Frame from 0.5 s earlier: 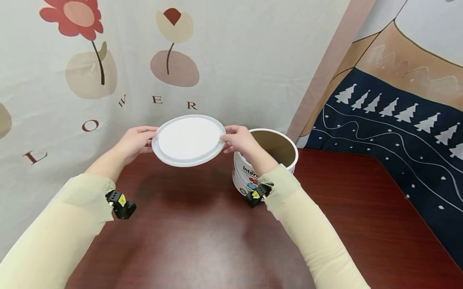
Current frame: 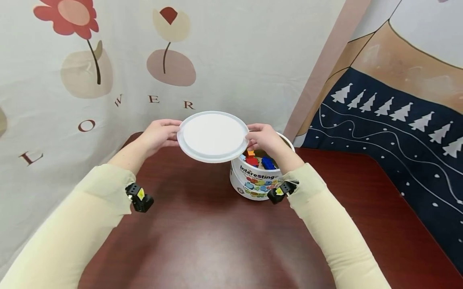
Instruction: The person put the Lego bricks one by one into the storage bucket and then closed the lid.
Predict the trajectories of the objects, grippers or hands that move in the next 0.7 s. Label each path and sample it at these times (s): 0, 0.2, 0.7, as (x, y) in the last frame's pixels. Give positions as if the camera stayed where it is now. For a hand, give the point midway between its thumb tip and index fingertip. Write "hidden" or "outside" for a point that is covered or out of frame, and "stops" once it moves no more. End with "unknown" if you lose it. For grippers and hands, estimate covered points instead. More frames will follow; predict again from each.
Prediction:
white round bucket lid: (213, 136) (222, 137) (248, 134)
left hand: (176, 125) (186, 126) (210, 126)
right hand: (238, 132) (246, 133) (273, 128)

